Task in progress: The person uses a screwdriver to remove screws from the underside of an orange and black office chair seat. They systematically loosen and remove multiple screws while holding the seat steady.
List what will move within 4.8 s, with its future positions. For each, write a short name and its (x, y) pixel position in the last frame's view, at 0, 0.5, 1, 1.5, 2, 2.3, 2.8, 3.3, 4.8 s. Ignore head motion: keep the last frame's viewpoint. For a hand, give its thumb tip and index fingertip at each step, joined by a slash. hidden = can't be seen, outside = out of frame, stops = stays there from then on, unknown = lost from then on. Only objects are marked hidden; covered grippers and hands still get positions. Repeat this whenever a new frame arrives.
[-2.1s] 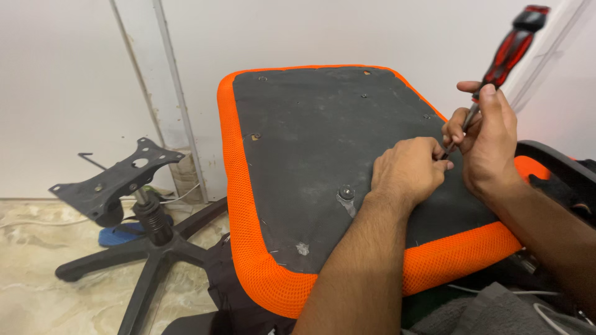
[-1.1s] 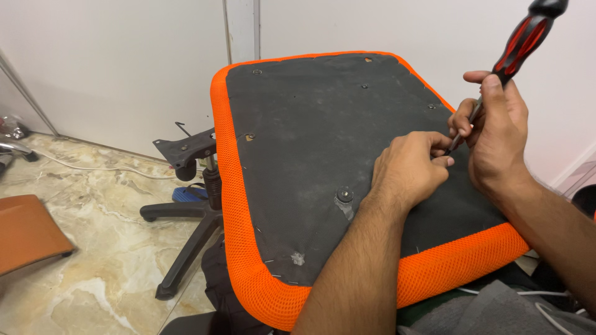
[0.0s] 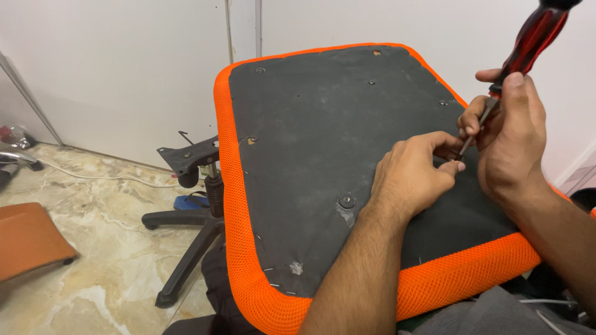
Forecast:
red and black screwdriver: (512, 73) (503, 74) (475, 76) (445, 74) (434, 77) (432, 76) (428, 78) stops
orange and black chair seat: (346, 163) (339, 164) (320, 166) (308, 165) (306, 166) (305, 166) (303, 168) (302, 169) (296, 168)
small dark screw: (458, 158) (450, 158) (421, 154) (401, 148) (396, 149) (397, 151) (389, 150) (388, 149) hidden
left hand: (459, 169)/(458, 154) (450, 169)/(451, 152) (421, 164)/(422, 149) (402, 157)/(403, 144) (401, 158)/(397, 144) (403, 160)/(396, 146) (395, 158)/(391, 144) (394, 158)/(390, 145) (388, 155)/(385, 145)
right hand: (524, 79)/(481, 85) (491, 80)/(471, 86) (460, 80)/(438, 83) (433, 78)/(413, 82) (426, 80)/(402, 89) (425, 81)/(399, 90) (431, 79)/(400, 87) (425, 82)/(398, 90) (423, 85)/(397, 91)

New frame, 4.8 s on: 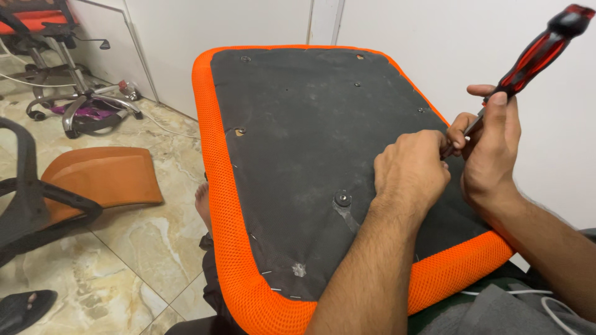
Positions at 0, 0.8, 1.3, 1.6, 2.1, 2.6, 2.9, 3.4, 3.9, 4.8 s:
red and black screwdriver: (511, 84) (474, 75) (478, 74) (512, 77) (513, 77) (512, 76) (500, 72) (496, 75) (507, 73) (496, 72)
small dark screw: hidden hidden (451, 160) (441, 155) (438, 150) (436, 149) (438, 156) (436, 154) (438, 151) (440, 146)
left hand: (442, 166)/(442, 154) (449, 166)/(441, 155) (457, 172)/(449, 158) (445, 162)/(447, 150) (443, 158)/(443, 149) (439, 157)/(440, 148) (441, 166)/(437, 151) (436, 162)/(438, 153) (444, 160)/(430, 158) (440, 160)/(436, 149)
right hand: (505, 91)/(469, 93) (458, 96)/(515, 38) (467, 97)/(493, 56) (482, 87)/(506, 56) (497, 82)/(507, 50) (504, 86)/(502, 52) (473, 88)/(496, 57) (475, 89)/(494, 49) (492, 82)/(484, 57) (472, 92)/(498, 43)

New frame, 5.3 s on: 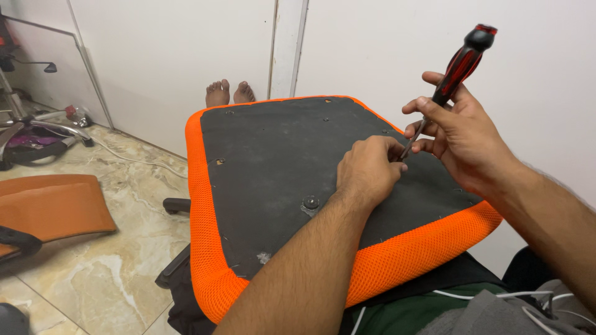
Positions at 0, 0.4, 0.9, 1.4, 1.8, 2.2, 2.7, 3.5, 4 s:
left hand: (403, 169)/(400, 159) (400, 170)/(388, 170) (404, 169)/(392, 165) (401, 167)/(393, 162) (403, 168)/(394, 165) (403, 168)/(395, 164) (398, 169)/(398, 158) (402, 171)/(393, 159) (401, 166)/(399, 157)
right hand: (424, 103)/(430, 78) (431, 99)/(424, 83) (435, 98)/(430, 77) (431, 100)/(436, 72) (436, 103)/(434, 76) (424, 105)/(431, 78) (430, 102)/(434, 75) (423, 108)/(429, 83) (432, 101)/(445, 73)

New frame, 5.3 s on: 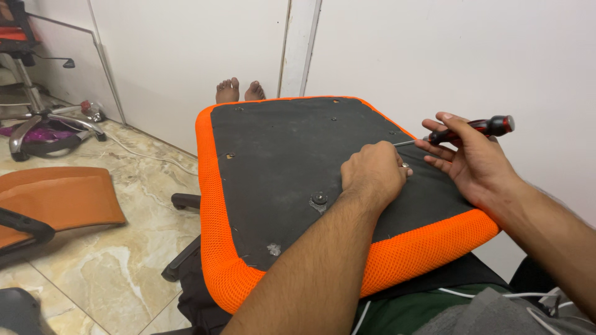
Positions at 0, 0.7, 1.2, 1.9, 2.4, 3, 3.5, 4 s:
red and black screwdriver: (452, 134) (441, 139) (435, 140) (430, 141) stops
right hand: (446, 117)/(437, 118) (422, 138)/(417, 135) (416, 142)/(411, 136) (411, 151)/(408, 137) stops

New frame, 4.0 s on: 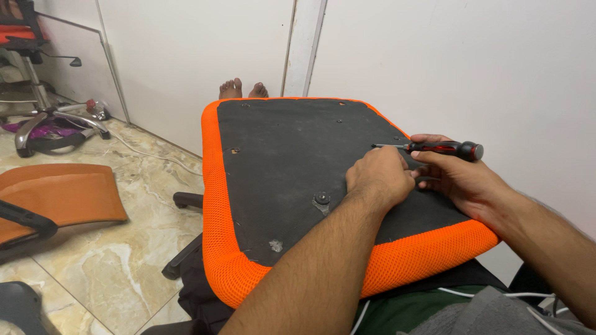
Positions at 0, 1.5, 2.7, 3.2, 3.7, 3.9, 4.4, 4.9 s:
red and black screwdriver: (434, 147) (434, 146) (481, 131) (495, 130) (487, 126) (482, 116) (461, 99) (445, 99)
left hand: (416, 178)/(404, 175) (420, 181)/(404, 167) (405, 179)/(403, 173) (406, 182)/(402, 174) (411, 182)/(405, 175) (405, 180)/(409, 167) (406, 173)/(413, 159) (416, 168)/(414, 164)
right hand: (416, 155)/(412, 143) (416, 156)/(413, 144) (464, 117)/(473, 108) (491, 110)/(466, 120) (476, 110)/(455, 120) (459, 112)/(454, 108) (452, 109)/(439, 96) (444, 107)/(442, 87)

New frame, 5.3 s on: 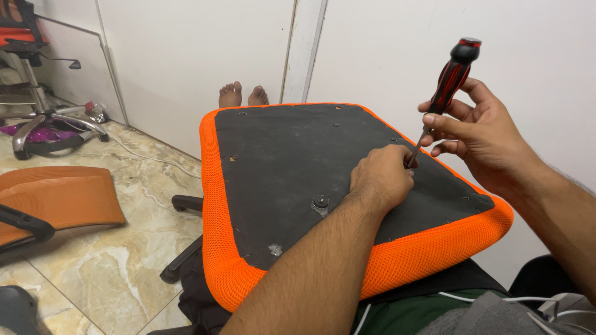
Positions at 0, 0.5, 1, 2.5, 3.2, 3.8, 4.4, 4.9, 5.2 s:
red and black screwdriver: (440, 102) (440, 103) (444, 103) stops
right hand: (431, 120)/(444, 84) (431, 118)/(444, 85) (433, 116)/(451, 82) (440, 112)/(462, 75) (441, 115)/(460, 78) (442, 116)/(458, 86) (436, 117)/(458, 78) (441, 115)/(461, 74) (441, 113)/(461, 77)

